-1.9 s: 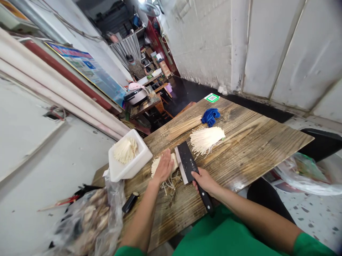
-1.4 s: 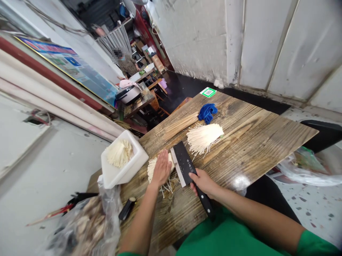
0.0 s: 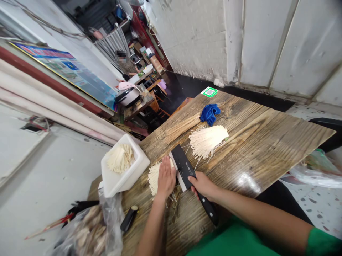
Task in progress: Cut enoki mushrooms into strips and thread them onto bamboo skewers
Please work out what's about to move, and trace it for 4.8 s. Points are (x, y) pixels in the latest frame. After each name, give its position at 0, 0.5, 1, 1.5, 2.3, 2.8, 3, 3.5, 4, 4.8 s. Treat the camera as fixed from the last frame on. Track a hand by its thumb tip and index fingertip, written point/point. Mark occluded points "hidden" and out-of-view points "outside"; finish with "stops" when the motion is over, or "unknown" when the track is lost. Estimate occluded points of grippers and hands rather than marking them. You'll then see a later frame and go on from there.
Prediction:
black-handled cleaver: (184, 171) (180, 170) (177, 172) (172, 179) (220, 147) (290, 133) (243, 149) (187, 174) stops
enoki mushroom bunch: (160, 176) (159, 176) (158, 177) (155, 186) (160, 182) (160, 182) (160, 182) (159, 177) stops
enoki mushroom slice: hidden hidden hidden (154, 175) (190, 140) (206, 138) (204, 144) hidden hidden hidden
left hand: (173, 168)/(169, 156) (172, 168)/(168, 156) (171, 166)/(166, 156) (163, 168)/(158, 156) (213, 129)/(200, 118) (224, 130)/(212, 120) (189, 143)/(180, 132) (170, 167)/(166, 158) stops
right hand: (189, 176)/(188, 179) (185, 177)/(184, 181) (180, 180)/(179, 185) (174, 190)/(173, 194) (217, 153)/(215, 158) (283, 146)/(288, 156) (246, 164)/(252, 174) (191, 180)/(190, 184) (193, 180)/(193, 184) (193, 181)/(193, 185)

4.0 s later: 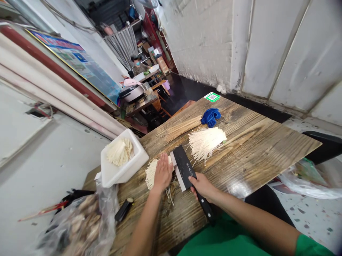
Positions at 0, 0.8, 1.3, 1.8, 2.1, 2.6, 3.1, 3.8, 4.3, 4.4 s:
black-handled cleaver: (184, 171) (185, 172) (183, 171) (182, 172) (176, 165) (173, 165) (143, 156) (230, 138) (221, 153) (199, 166)
enoki mushroom slice: hidden hidden hidden hidden hidden (157, 170) (116, 161) (204, 140) (197, 148) hidden
left hand: (171, 164)/(167, 154) (170, 164)/(167, 154) (170, 163)/(167, 154) (170, 163)/(167, 154) (169, 163)/(166, 154) (167, 162)/(164, 154) (136, 152)/(129, 137) (221, 132)/(211, 125) (175, 146)/(171, 137) (165, 156)/(163, 147)
right hand: (190, 177)/(189, 181) (190, 178)/(189, 182) (188, 178)/(187, 181) (185, 178)/(184, 181) (177, 171)/(178, 176) (169, 172)/(170, 177) (149, 170)/(146, 175) (232, 142)/(231, 147) (225, 167)/(231, 174) (203, 176)/(209, 180)

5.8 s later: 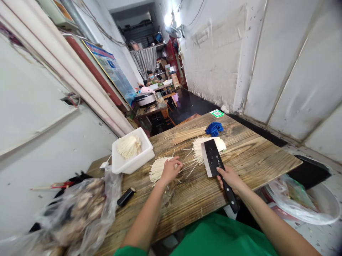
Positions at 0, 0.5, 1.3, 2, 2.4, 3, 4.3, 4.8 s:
black-handled cleaver: (214, 161) (215, 160) (198, 170) (192, 168) (186, 171) (185, 171) (180, 164) (175, 161)
enoki mushroom bunch: (161, 169) (161, 169) (161, 169) (164, 165) (165, 163) (167, 163) (163, 166) (160, 167)
left hand: (182, 165)/(182, 167) (160, 163)/(161, 165) (169, 155)/(169, 157) (178, 166)/(175, 154) (174, 161)/(174, 154) (174, 161)/(174, 154) (174, 161)/(173, 153) (170, 159)/(169, 152)
right hand: (216, 168)/(219, 172) (219, 167)/(222, 170) (202, 176)/(205, 180) (195, 173)/(193, 177) (188, 174)/(185, 179) (187, 176)/(185, 179) (179, 170)/(178, 175) (171, 167)/(171, 173)

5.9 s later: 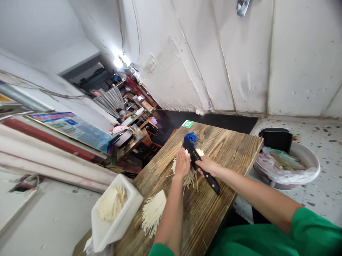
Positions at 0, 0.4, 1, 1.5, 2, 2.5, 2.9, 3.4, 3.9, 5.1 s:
black-handled cleaver: (194, 156) (199, 159) (174, 199) (174, 200) (174, 200) (173, 201) (170, 195) (167, 196) (161, 199) (183, 158)
enoki mushroom bunch: (154, 211) (154, 211) (152, 210) (152, 209) (151, 209) (151, 209) (151, 209) (149, 210) (145, 213) (146, 216)
enoki mushroom slice: hidden hidden hidden hidden hidden hidden hidden hidden (149, 207) (171, 165)
left hand: (188, 155)/(184, 149) (167, 174)/(163, 165) (162, 197)/(159, 190) (163, 198)/(161, 189) (163, 198)/(161, 188) (163, 197)/(161, 189) (163, 197)/(160, 189) (161, 196)/(159, 189) (156, 196)/(155, 189) (180, 150)/(175, 149)
right hand: (195, 158)/(195, 163) (205, 169)/(209, 173) (177, 203)/(177, 208) (179, 207)/(177, 209) (179, 208)/(177, 211) (178, 209)/(176, 212) (172, 203)/(172, 211) (167, 205)/(168, 211) (158, 210)/(160, 216) (183, 163)/(185, 167)

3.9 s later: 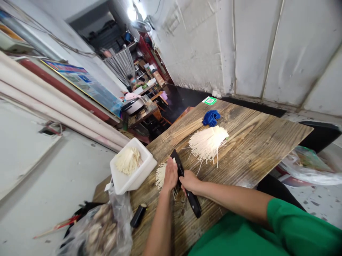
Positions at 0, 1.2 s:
black-handled cleaver: (179, 167) (214, 132)
enoki mushroom bunch: (164, 175) (170, 178)
enoki mushroom slice: (167, 171) (196, 136)
left hand: (174, 163)/(171, 157) (209, 123)/(200, 122)
right hand: (176, 176)/(177, 181) (213, 137)/(214, 142)

